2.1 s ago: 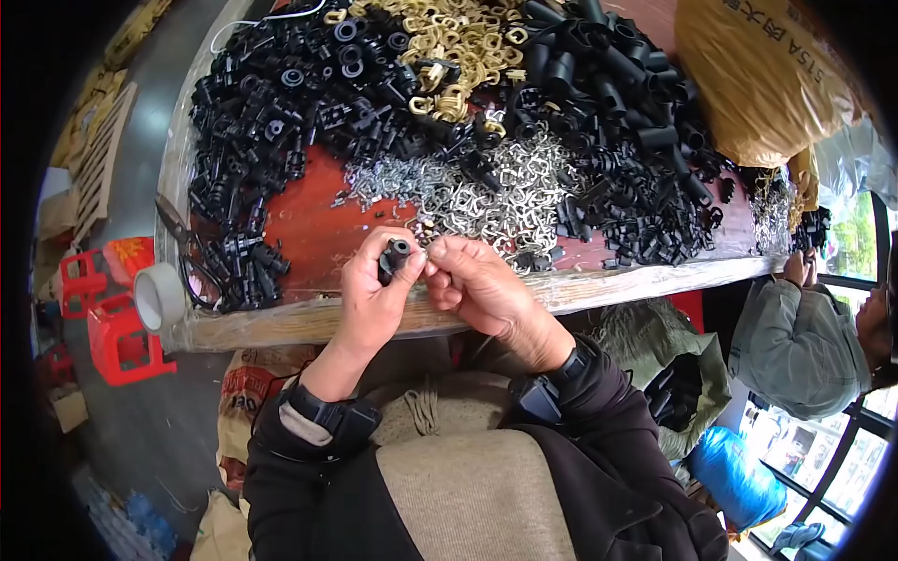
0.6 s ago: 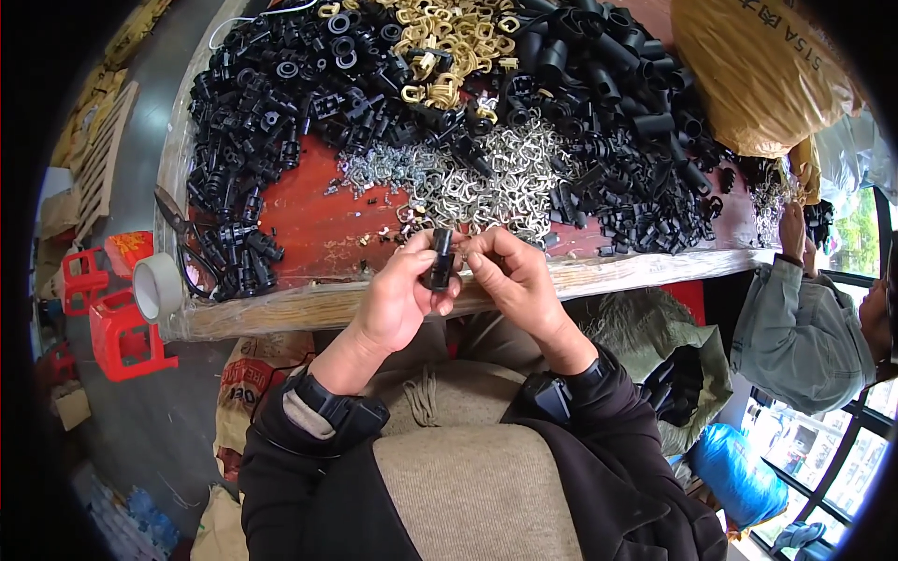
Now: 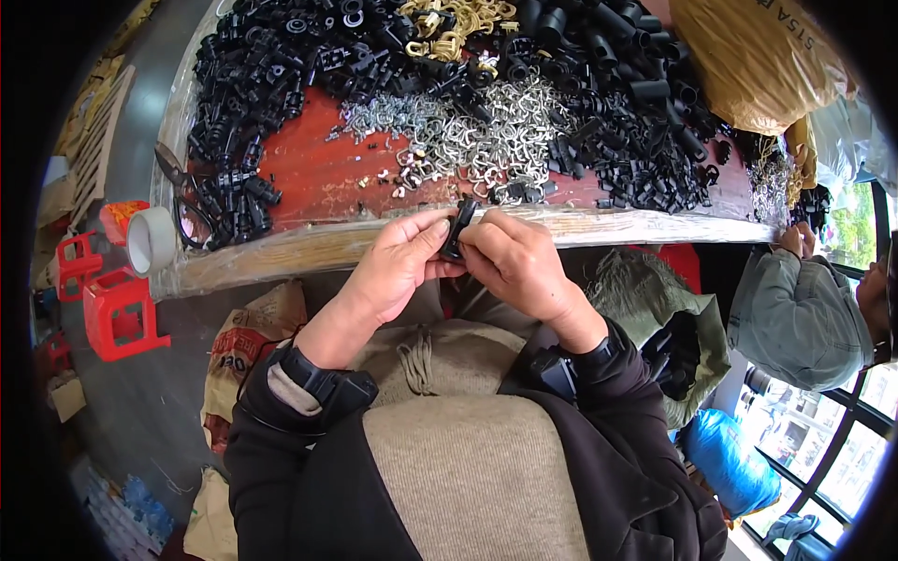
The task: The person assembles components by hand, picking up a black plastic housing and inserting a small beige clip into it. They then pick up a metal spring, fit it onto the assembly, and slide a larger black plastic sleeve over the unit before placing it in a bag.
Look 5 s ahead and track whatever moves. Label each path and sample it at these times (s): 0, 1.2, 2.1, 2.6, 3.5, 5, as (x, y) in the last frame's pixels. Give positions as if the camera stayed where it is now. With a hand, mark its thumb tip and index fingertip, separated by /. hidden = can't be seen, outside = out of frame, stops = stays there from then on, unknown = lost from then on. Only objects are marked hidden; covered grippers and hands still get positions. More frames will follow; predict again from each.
black plastic housing: (457, 231) (523, 176) (476, 187) (480, 190) (491, 217) (468, 211)
silver metal spring clip: hidden hidden (494, 194) (515, 190) (492, 242) hidden
left hand: (442, 221)/(466, 212) (508, 186)/(514, 182) (459, 201)/(480, 185) (465, 200)/(482, 188) (478, 233)/(492, 227) (454, 226)/(468, 214)
right hand: (471, 247)/(470, 238) (535, 179)/(549, 185) (503, 193)/(501, 195) (528, 192)/(527, 200) (497, 248)/(510, 237) (609, 190)/(669, 153)

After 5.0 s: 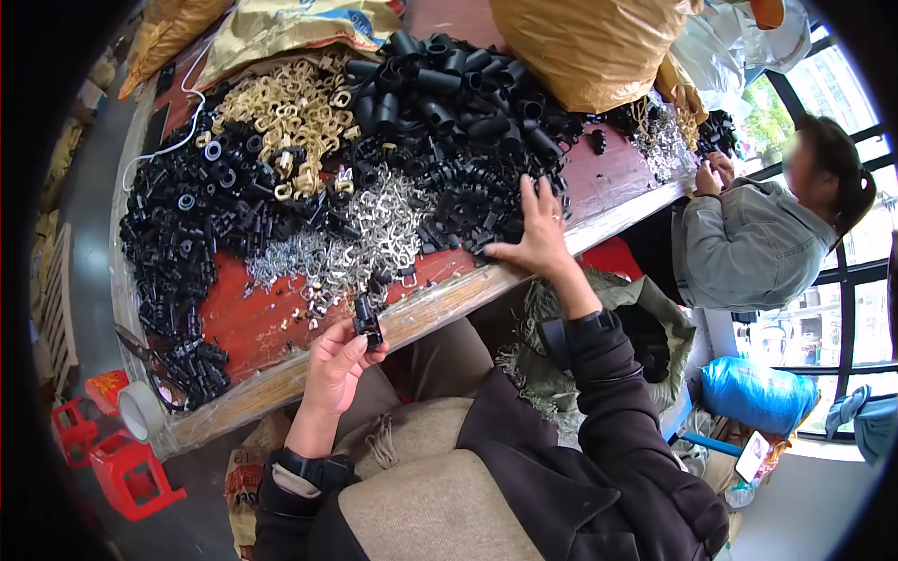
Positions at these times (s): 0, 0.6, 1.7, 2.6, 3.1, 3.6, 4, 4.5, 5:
black plastic housing: (368, 323) (358, 317) (332, 319) (328, 318) (329, 316) (313, 313) (311, 310) (325, 306) (346, 323)
small beige clip: (344, 181) (344, 181) (344, 181) (344, 181) (344, 181) (347, 184) (400, 199) (376, 289) (357, 313)
left hand: (360, 340)/(369, 324) (350, 332)/(358, 314) (326, 335)/(336, 314) (321, 333)/(332, 308) (317, 333)/(335, 314) (304, 332)/(318, 314) (302, 325)/(315, 308) (317, 322)/(331, 304) (336, 341)/(351, 320)
right hand: (494, 240)/(534, 179) (468, 227)/(502, 163) (471, 226)/(496, 173) (473, 228)/(488, 177) (498, 201)/(500, 177) (359, 206)/(353, 188) (390, 205)/(398, 191) (390, 283)/(370, 277) (365, 312)/(353, 293)

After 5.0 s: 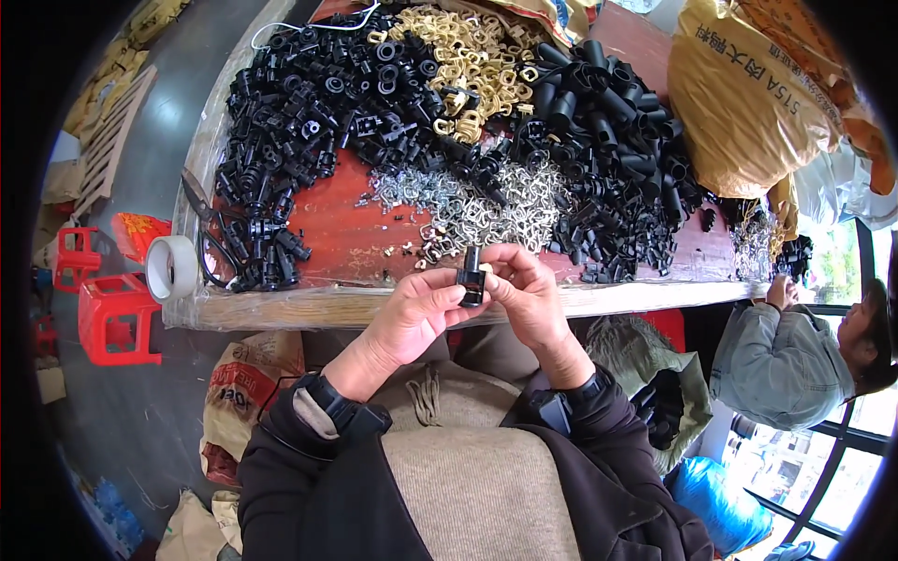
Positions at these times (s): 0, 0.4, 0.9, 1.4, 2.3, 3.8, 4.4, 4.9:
black plastic housing: (471, 276) (488, 280) (503, 297) (497, 288) (494, 297) (463, 281) (480, 272) (487, 275)
small beige clip: (485, 272) (511, 269) (504, 314) (500, 300) (499, 289) hidden (479, 285) (485, 292)
small black plastic cap: hidden hidden hidden hidden hidden hidden (562, 240) (548, 263)
left hand: (456, 289)/(476, 275) (470, 291)/(489, 279) (485, 305)/(499, 296) (484, 299)/(495, 293) (479, 285)/(490, 293) (457, 284)/(466, 264) (469, 282)/(479, 276) (477, 292)/(488, 280)
right hand: (493, 274)/(486, 251) (520, 277)/(514, 257) (513, 317)/(516, 296) (508, 295)/(514, 299) (509, 285)/(517, 292) (559, 242)/(565, 228) (570, 243)/(570, 220) (554, 270)/(552, 244)

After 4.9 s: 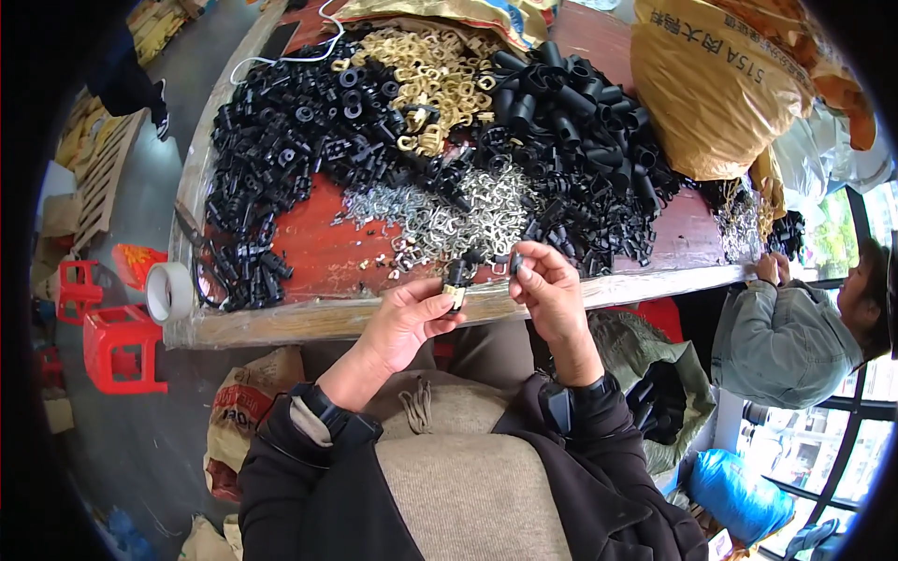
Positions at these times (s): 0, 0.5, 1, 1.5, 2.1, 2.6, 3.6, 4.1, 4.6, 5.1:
black plastic housing: (455, 280) (466, 301) (457, 288) (459, 292) (473, 304) (474, 311) (465, 310) hidden hidden hidden
small beige clip: (453, 296) (450, 295) (447, 294) (451, 298) (463, 302) (467, 309) hidden hidden hidden hidden
small black plastic cap: (515, 264) (467, 308) (460, 287) (462, 291) hidden hidden hidden hidden hidden hidden
black plastic sleeve: (644, 188) (644, 188) (643, 184) (657, 193) (503, 304) (492, 306) (484, 317) (498, 350) (683, 349) (629, 373)
left hand: (445, 297)/(457, 285) (454, 309)/(469, 306) (449, 298)/(457, 304) (452, 298)/(458, 289) (464, 305)/(475, 293) (467, 311)/(477, 301) (474, 314)/(478, 299) (482, 332)/(484, 296) (448, 301)/(456, 286) (435, 274)/(446, 261)
right hand: (520, 269)/(517, 244) (463, 321)/(473, 296) (644, 213)/(651, 200) (663, 204)/(672, 194) (514, 297)/(499, 285) (511, 298)/(498, 277) (508, 301)/(500, 286) (499, 394)/(464, 308) (726, 363)/(705, 315) (666, 358)/(627, 347)

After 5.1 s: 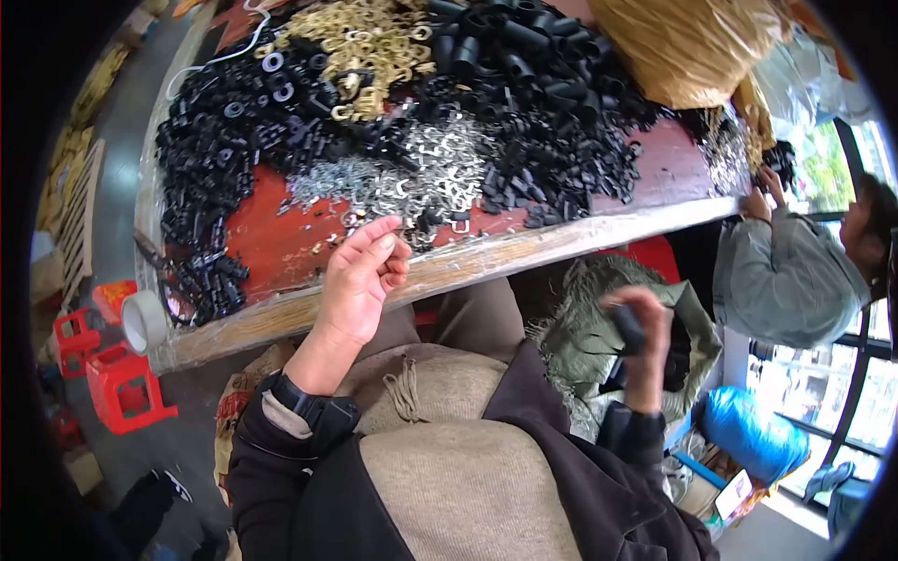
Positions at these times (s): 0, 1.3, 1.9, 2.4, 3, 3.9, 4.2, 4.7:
black plastic sleeve: (626, 327) (511, 322) (660, 321) hidden hidden hidden hidden hidden
black plastic housing: hidden hidden hidden (268, 182) (285, 260) (409, 262) (432, 261) (447, 264)
left hand: (389, 243)/(402, 227) (444, 230)/(472, 206) (284, 163)/(270, 136) (279, 182)/(277, 171) (285, 274)/(289, 240) (394, 263)/(414, 249) (427, 275)/(447, 266) (450, 277)/(466, 274)
right hand: (665, 306)/(621, 296) (523, 333)/(489, 301) (669, 312)/(676, 305) (563, 269)/(563, 260) (410, 231)/(409, 228) (420, 279)/(419, 272) (438, 291)/(433, 287) (457, 283)/(459, 285)

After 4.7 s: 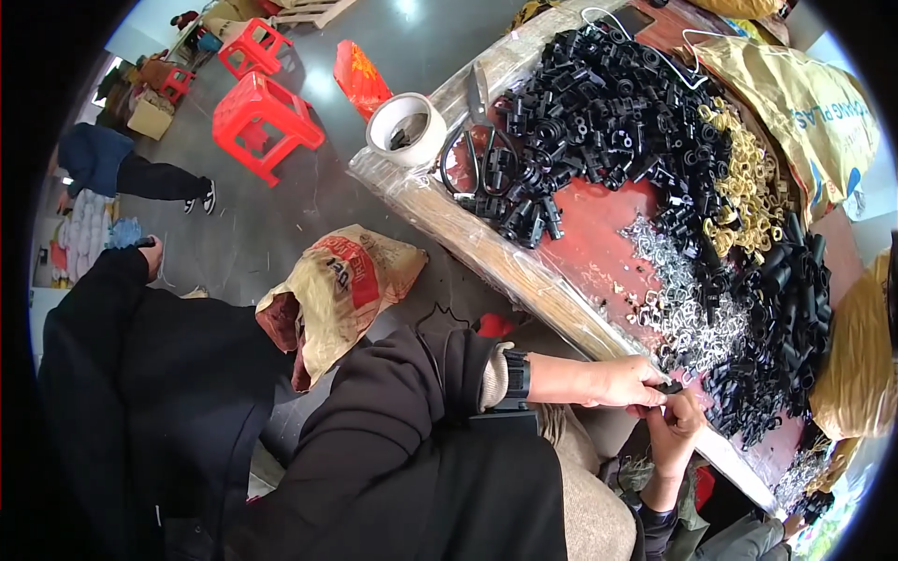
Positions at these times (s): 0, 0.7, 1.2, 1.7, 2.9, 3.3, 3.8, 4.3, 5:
black plastic housing: (666, 390) (662, 356) (672, 349) (674, 358) (666, 343) (665, 348) (664, 356) stops
silver metal spring clip: hidden (699, 349) (700, 362) (664, 377) (652, 365) (649, 368) (650, 375) stops
left hand: (661, 400)/(665, 405) (656, 353)/(659, 356) (663, 346)/(668, 346) (664, 356)/(671, 353) (665, 333)/(672, 345) (657, 333)/(671, 351) (656, 339)/(670, 349) (656, 345)/(669, 354) (653, 346)/(665, 360)
right hand: (658, 406)/(662, 411) (702, 351)/(708, 350) (700, 365)/(692, 371) (669, 380)/(662, 384) (657, 377)/(664, 374) (650, 379)/(657, 376) (650, 384)/(660, 381) (651, 383)/(661, 378) (645, 383)/(653, 380)

